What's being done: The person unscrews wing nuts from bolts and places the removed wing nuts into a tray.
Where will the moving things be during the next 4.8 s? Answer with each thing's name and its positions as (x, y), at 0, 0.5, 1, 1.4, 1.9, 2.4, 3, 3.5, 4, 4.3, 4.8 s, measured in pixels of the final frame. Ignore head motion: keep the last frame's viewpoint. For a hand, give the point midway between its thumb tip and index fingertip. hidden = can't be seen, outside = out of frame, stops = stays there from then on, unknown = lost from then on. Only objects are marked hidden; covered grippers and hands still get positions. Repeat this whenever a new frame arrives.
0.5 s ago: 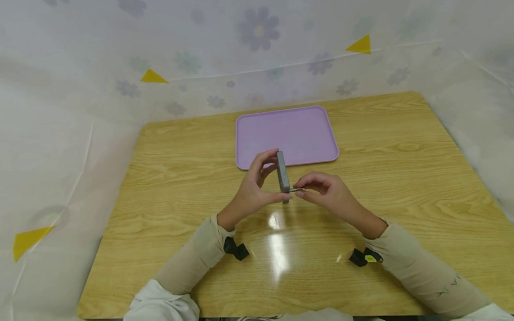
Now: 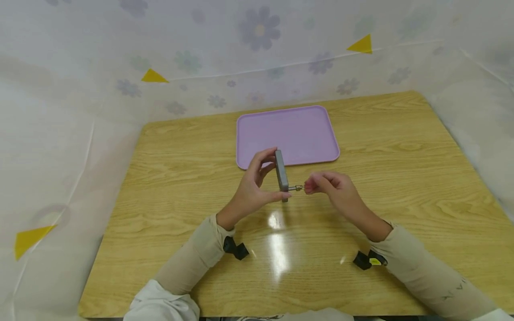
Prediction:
right hand: (312, 181) (303, 185) (299, 186) (300, 189) (306, 186) (310, 184) (304, 189) (303, 192) (312, 184) (308, 185) (302, 188)

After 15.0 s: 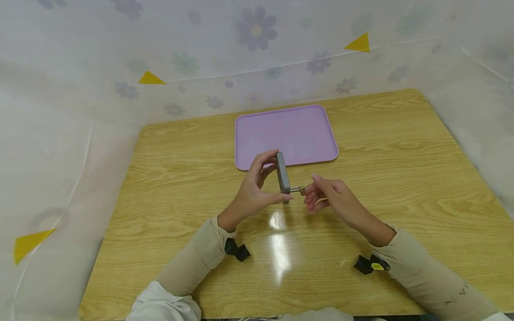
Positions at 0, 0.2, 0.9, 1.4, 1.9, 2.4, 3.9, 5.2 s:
right hand: (312, 187) (307, 186) (304, 187) (316, 185) (309, 185) (301, 192) (301, 189) (307, 189)

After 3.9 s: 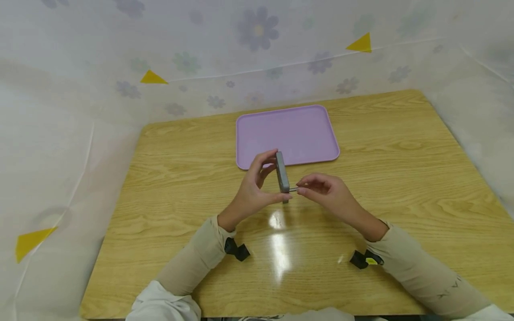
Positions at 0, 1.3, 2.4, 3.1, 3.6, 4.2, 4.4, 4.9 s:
right hand: (302, 189) (308, 188) (306, 190) (306, 190) (305, 191) (308, 185) (316, 181) (309, 186)

